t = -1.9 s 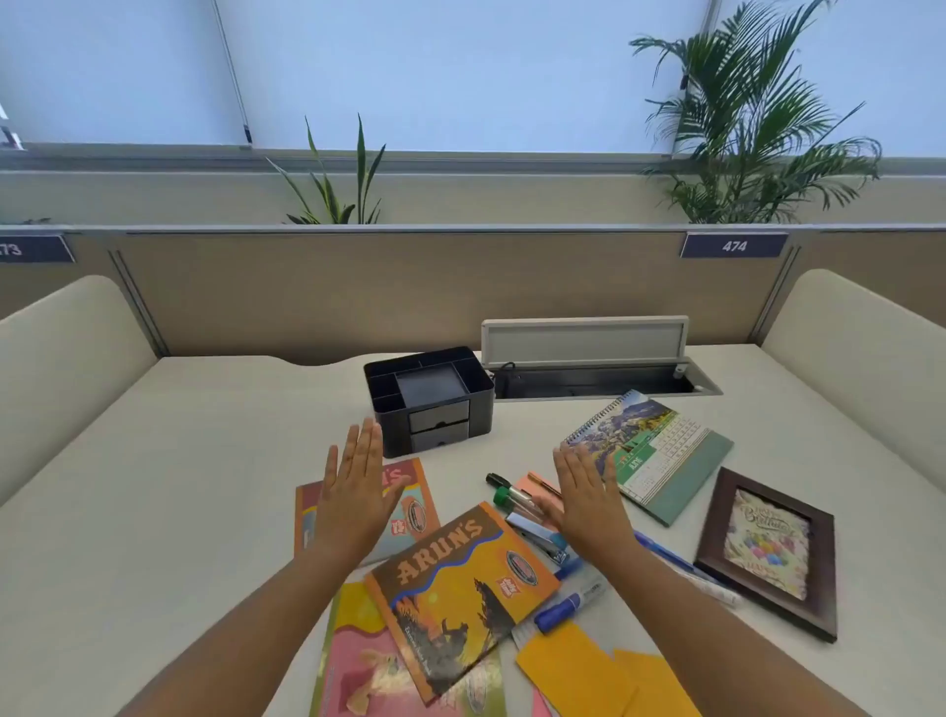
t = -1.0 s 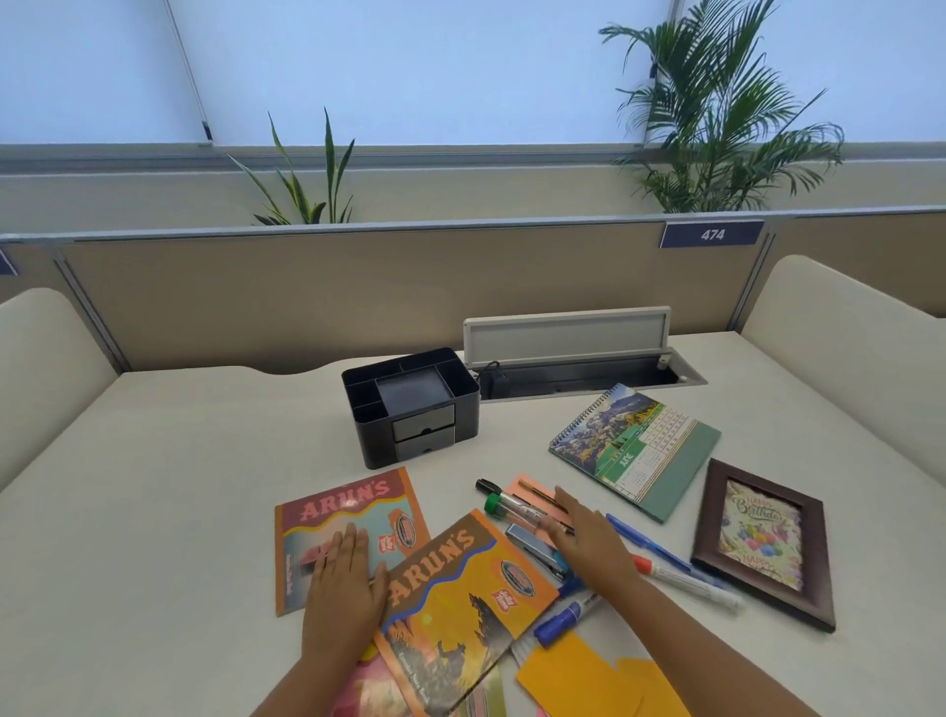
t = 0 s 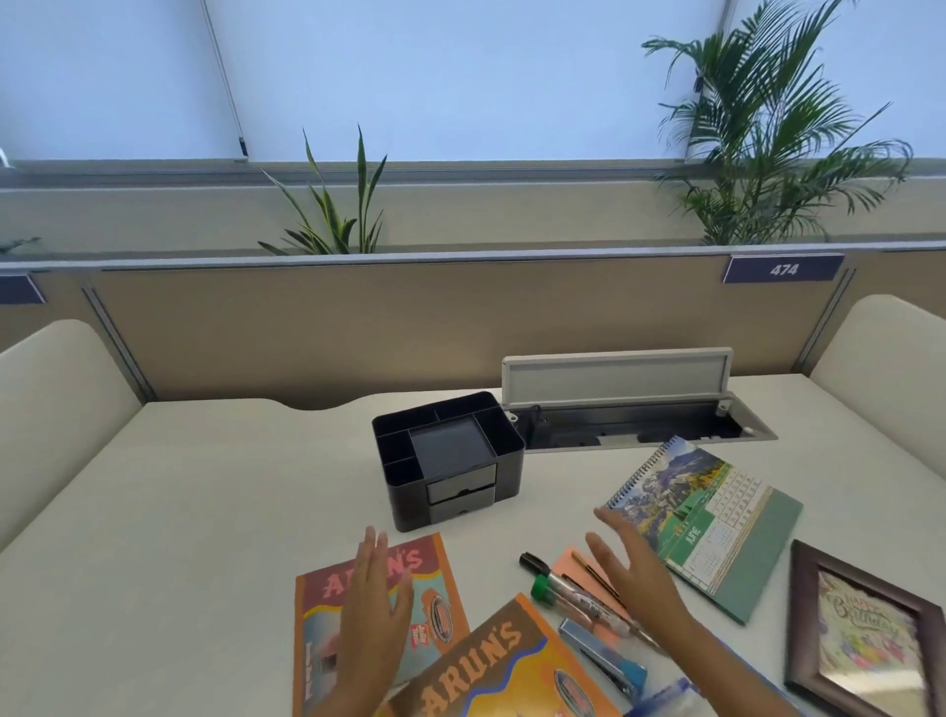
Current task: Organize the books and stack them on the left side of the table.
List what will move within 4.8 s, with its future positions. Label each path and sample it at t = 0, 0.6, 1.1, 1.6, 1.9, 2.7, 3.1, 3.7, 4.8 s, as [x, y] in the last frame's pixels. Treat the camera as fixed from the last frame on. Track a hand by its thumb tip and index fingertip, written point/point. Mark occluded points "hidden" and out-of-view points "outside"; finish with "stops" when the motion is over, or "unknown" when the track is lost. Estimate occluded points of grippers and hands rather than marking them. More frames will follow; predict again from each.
black desk organizer box: [448, 460] [442, 449] [434, 421] stops
orange Arun's notebook: [503, 677] [503, 677] [503, 677] [503, 677] [503, 677] [503, 677] [500, 693] [495, 649] [406, 606]
left hand: [411, 564]/[385, 525] [381, 446]/[376, 449] [383, 416]/[372, 413] [384, 418]/[377, 410] [394, 492]/[364, 463] outside/[431, 649] [467, 711]/[413, 666] [443, 661]/[420, 670] [381, 580]/[335, 565]
right hand: [582, 531]/[586, 508] [494, 445]/[508, 436] [474, 431]/[495, 408] [477, 433]/[495, 403] [507, 487]/[525, 456] outside/[540, 693] outside outside/[597, 671] [401, 673]/[405, 667]

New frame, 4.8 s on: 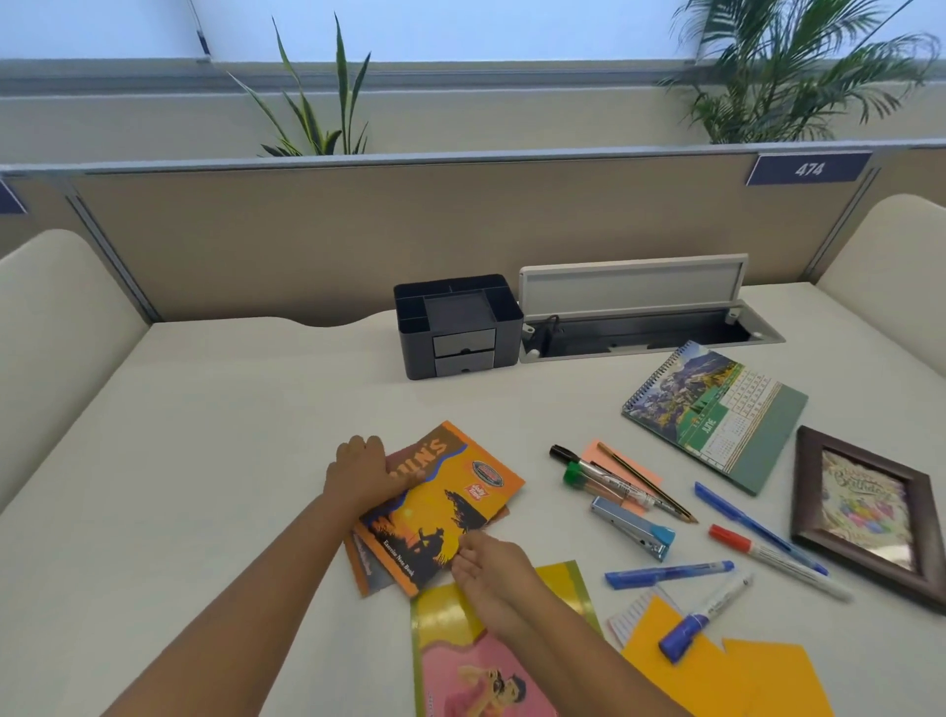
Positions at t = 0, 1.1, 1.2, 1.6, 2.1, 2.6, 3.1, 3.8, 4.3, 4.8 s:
orange Arun's notebook: [436, 503] [434, 479] [435, 477] [388, 467] [385, 488] [391, 507] [390, 513] [389, 522] [446, 541] [436, 466]
red and teal Arun's notebook: [418, 520] [433, 485] [434, 483] hidden hidden hidden hidden hidden hidden hidden
pink and yellow notebook: [495, 662] [495, 662] [495, 662] [541, 686] [540, 642] [535, 646] [551, 620] [490, 547] [447, 557] [439, 507]
left hand: [424, 471]/[377, 462] [386, 503]/[390, 488] [384, 506]/[390, 490] [339, 499]/[346, 493] [336, 522]/[343, 516] [348, 536]/[359, 536] [341, 539]/[350, 544] [375, 538]/[382, 547] [397, 542]/[407, 545] [382, 504]/[377, 480]
right hand: [455, 544]/[458, 539] [496, 502]/[484, 481] [495, 512]/[491, 480] [510, 625]/[532, 540] [502, 581]/[522, 509] [500, 578]/[535, 527] [519, 532]/[536, 500] [519, 460]/[519, 461] [486, 503]/[500, 494] [489, 486]/[487, 476]

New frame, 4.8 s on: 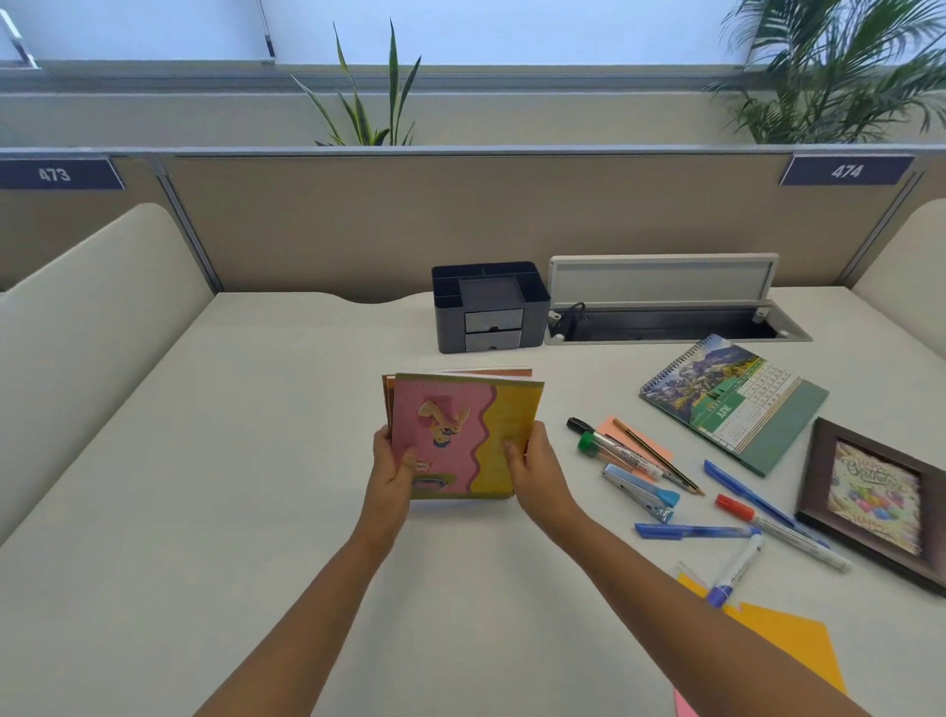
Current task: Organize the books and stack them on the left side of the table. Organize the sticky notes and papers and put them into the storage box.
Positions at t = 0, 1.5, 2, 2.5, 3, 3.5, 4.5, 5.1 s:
pink and yellow notebook: [463, 436] [404, 413] [341, 362] [324, 340] [320, 338] stops
left hand: [412, 444]/[409, 423] [345, 447]/[347, 430] [284, 389]/[283, 379] [264, 355]/[272, 354] [256, 356]/[264, 355] [258, 358]/[260, 360] [332, 423]/[316, 410] [476, 499]/[470, 488]
right hand: [507, 438]/[506, 431] [438, 460]/[437, 445] [369, 396]/[372, 391] [340, 364]/[347, 369] [337, 352]/[338, 362] [336, 351]/[338, 363] [417, 400]/[421, 395] [494, 473]/[495, 461]

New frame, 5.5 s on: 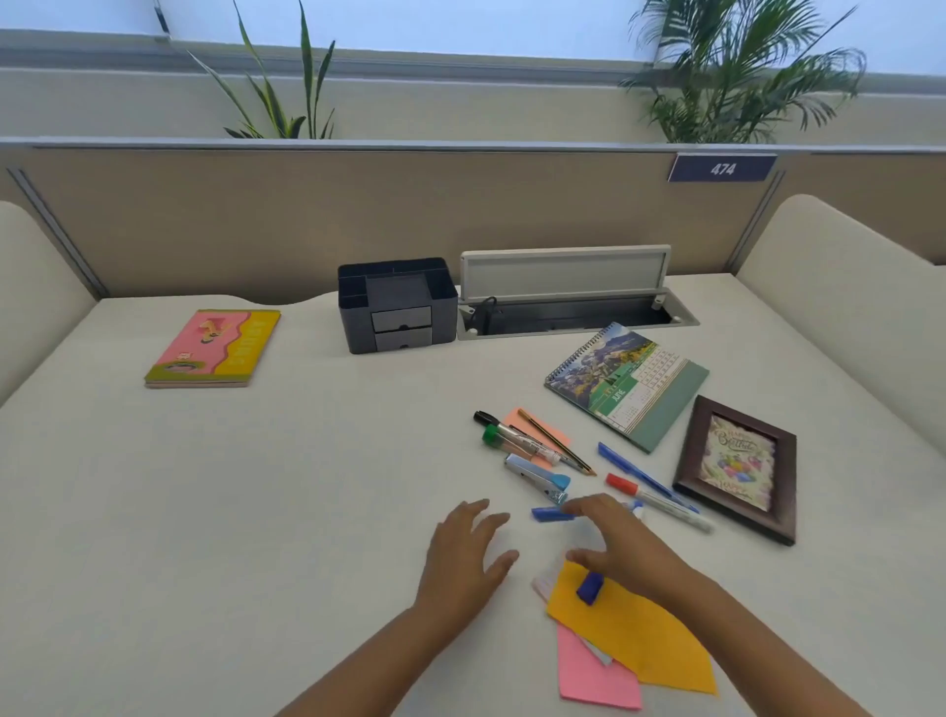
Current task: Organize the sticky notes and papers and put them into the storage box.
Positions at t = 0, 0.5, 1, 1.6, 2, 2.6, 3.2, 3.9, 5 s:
pink sticky note pad: [596, 670] [605, 676] [501, 585] [432, 551] [430, 540] [428, 551] [412, 525] [437, 509] [397, 506]
large yellow sticky note pad: [673, 650] [673, 650] [613, 603] [564, 576] [563, 580] [561, 583] [558, 611] [508, 495] [411, 531]
yellow sticky note pad: [599, 612] [599, 612] [544, 561] [490, 521] [490, 521] [490, 521] [490, 521] [490, 521] [482, 512]
small lined paper note: [553, 585] [553, 585] [515, 529] hidden hidden hidden hidden hidden hidden
white marker with blue cap: [606, 559] [613, 558] [601, 522] [573, 519] stops
left hand: [518, 543]/[506, 503] [605, 619]/[537, 592] [495, 542]/[459, 544] [449, 554]/[407, 487] [446, 540]/[410, 499] [441, 536]/[380, 525] [388, 505]/[380, 519] [405, 514]/[408, 491] [375, 519]/[374, 504]
right hand: [563, 549]/[557, 502] [581, 536]/[587, 500] [544, 544]/[555, 492] [531, 547]/[525, 512] [535, 559]/[528, 522] [530, 566]/[530, 517] [537, 593]/[541, 541] [519, 469]/[517, 472] [475, 545]/[480, 507]

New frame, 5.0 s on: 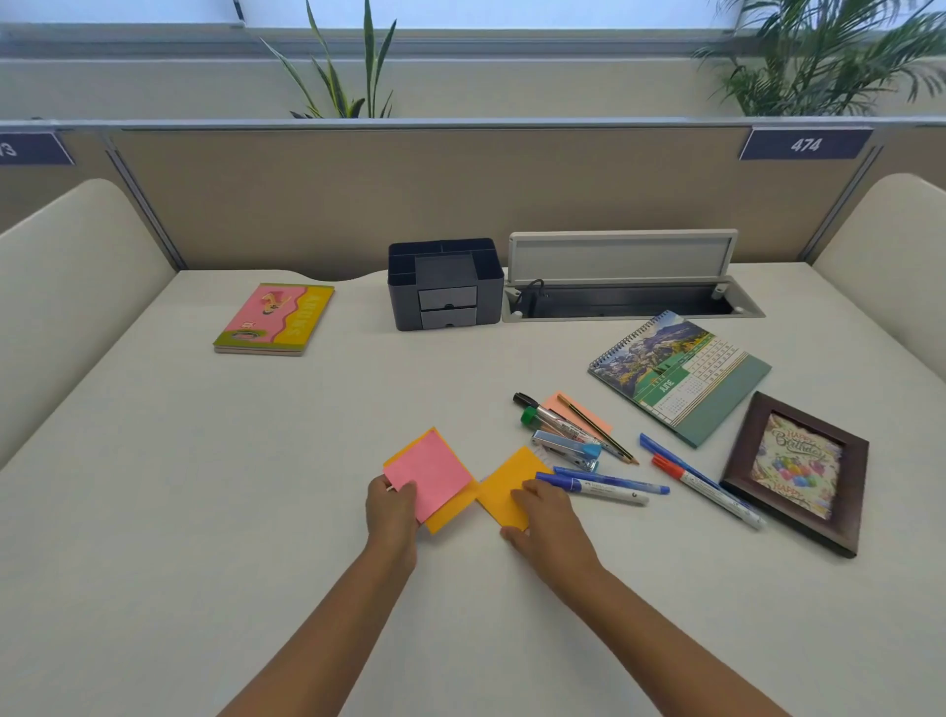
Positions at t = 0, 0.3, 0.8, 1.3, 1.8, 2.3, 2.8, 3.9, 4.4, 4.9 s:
pink sticky note pad: [430, 475] [431, 476] [422, 480] [423, 463] [398, 461] [395, 469] [398, 476] [391, 478] [408, 472] hidden
large yellow sticky note pad: [442, 498] [442, 500] [437, 501] [457, 499] [438, 496] [436, 502] [437, 510] [429, 516] hidden hidden
yellow sticky note pad: [513, 488] [512, 481] [512, 460] [461, 476] [437, 475] [435, 481] [437, 489] [428, 494] [436, 468] [455, 438]
small lined paper note: hidden hidden [518, 479] [518, 479] [515, 478] [518, 476] [521, 477] [508, 477] [444, 487] [457, 451]
left hand: [410, 486]/[410, 472] [412, 487]/[406, 474] [401, 490]/[394, 476] [423, 468]/[430, 455] [401, 463]/[406, 459] [400, 472]/[402, 471] [401, 480]/[400, 478] [394, 480]/[398, 485] [423, 481]/[435, 476] [435, 444]/[445, 425]
right hand: [505, 520]/[511, 484] [519, 510]/[515, 481] [529, 475]/[518, 453] [491, 548]/[458, 504] [503, 507]/[506, 457] [514, 518]/[499, 472] [514, 530]/[493, 477] [505, 500]/[486, 476] [453, 580]/[438, 547] [479, 464]/[470, 446]

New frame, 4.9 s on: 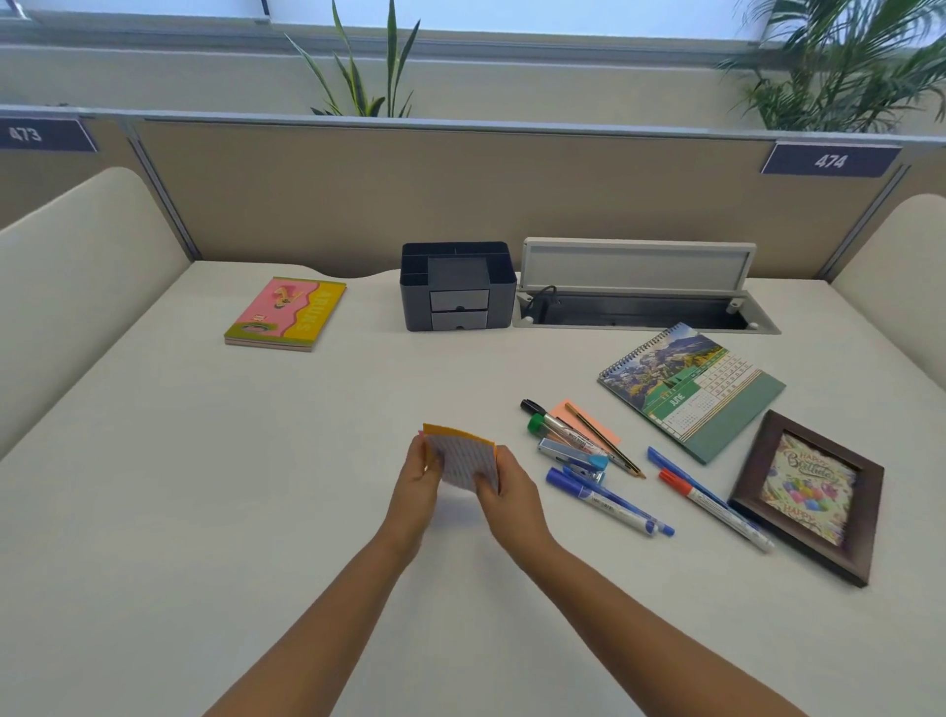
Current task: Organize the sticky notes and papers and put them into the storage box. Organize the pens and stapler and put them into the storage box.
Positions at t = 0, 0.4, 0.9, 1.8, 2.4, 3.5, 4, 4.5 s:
yellow sticky note pad: [460, 444] [468, 460] [472, 460] [468, 448] [467, 285] [421, 251] [431, 247] [431, 247]
small lined paper note: [463, 461] [465, 476] [471, 477] [475, 468] [464, 301] [423, 255] hidden hidden
left hand: [439, 448]/[449, 430] [442, 435]/[452, 443] [451, 435]/[462, 453] [455, 426]/[461, 449] [415, 355]/[402, 334] [406, 294]/[403, 285] [391, 349]/[380, 313] [415, 451]/[415, 421]
right hand: [482, 471]/[474, 453] [470, 474]/[469, 450] [480, 478]/[471, 460] [485, 458]/[479, 446] [497, 293]/[482, 296] [449, 251]/[434, 245] [510, 291]/[500, 277] [605, 435]/[591, 419]

